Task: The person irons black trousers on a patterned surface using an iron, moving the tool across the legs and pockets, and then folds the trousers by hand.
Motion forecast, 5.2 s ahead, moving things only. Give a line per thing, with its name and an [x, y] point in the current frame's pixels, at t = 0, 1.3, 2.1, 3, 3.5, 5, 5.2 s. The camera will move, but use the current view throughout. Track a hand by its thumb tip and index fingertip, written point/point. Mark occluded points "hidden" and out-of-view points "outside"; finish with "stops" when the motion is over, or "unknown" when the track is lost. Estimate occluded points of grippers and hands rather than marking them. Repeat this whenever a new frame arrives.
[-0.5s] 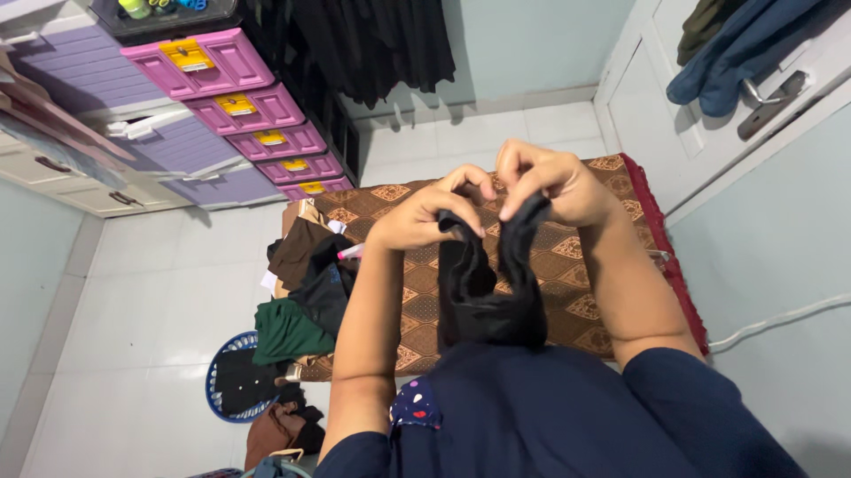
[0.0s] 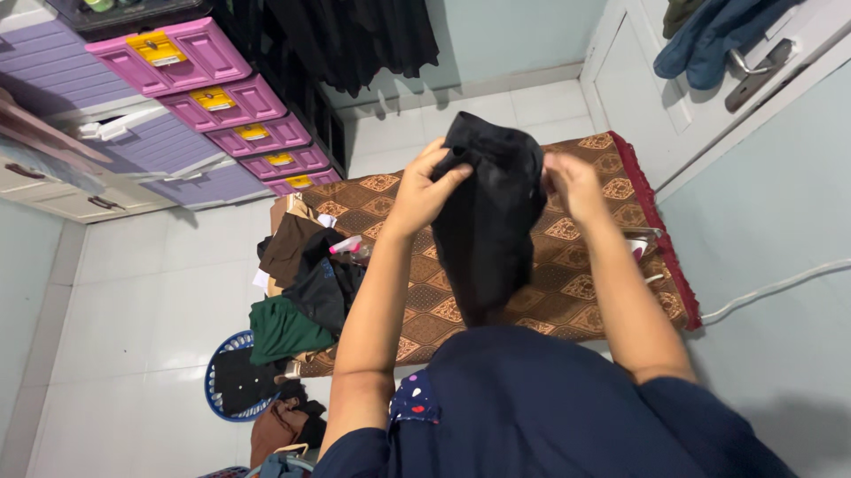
black trousers: [487, 212] [458, 210] [514, 167] [511, 237] [499, 239] stops
white and pink iron: [638, 246] [638, 246] [638, 246] [638, 246] [629, 241] [500, 303] [525, 302]
left hand: [470, 175]/[473, 164] [405, 165]/[379, 126] [490, 99]/[492, 73] [409, 286]/[415, 276] [431, 280]/[407, 286] [410, 281]/[406, 287] [409, 277]/[392, 277]
right hand: [550, 156]/[540, 177] [542, 229]/[544, 203] [563, 201]/[576, 196] [517, 287]/[510, 280] [612, 247]/[636, 247] [491, 310]/[505, 308] [520, 294]/[533, 297]

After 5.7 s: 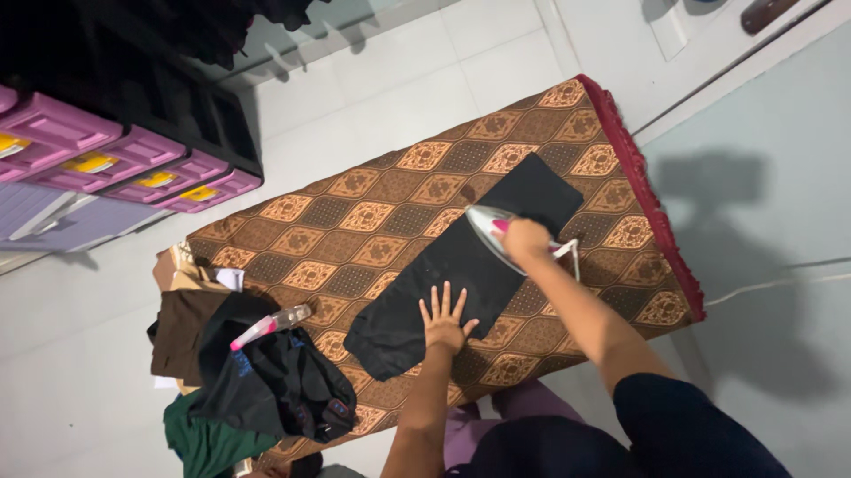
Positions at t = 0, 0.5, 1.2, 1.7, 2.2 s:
black trousers: [460, 266] [460, 266] [460, 266] [472, 274] [504, 304]
white and pink iron: [500, 235] [586, 181] [612, 273] stops
left hand: [478, 322]/[465, 289] [466, 314]/[454, 290] [378, 355]/[367, 370] [394, 344]/[383, 340] [436, 371]/[417, 342]
right hand: [492, 234]/[513, 233] [573, 191]/[599, 197] [596, 283]/[623, 278] [425, 385]/[418, 340] [502, 380]/[491, 358]

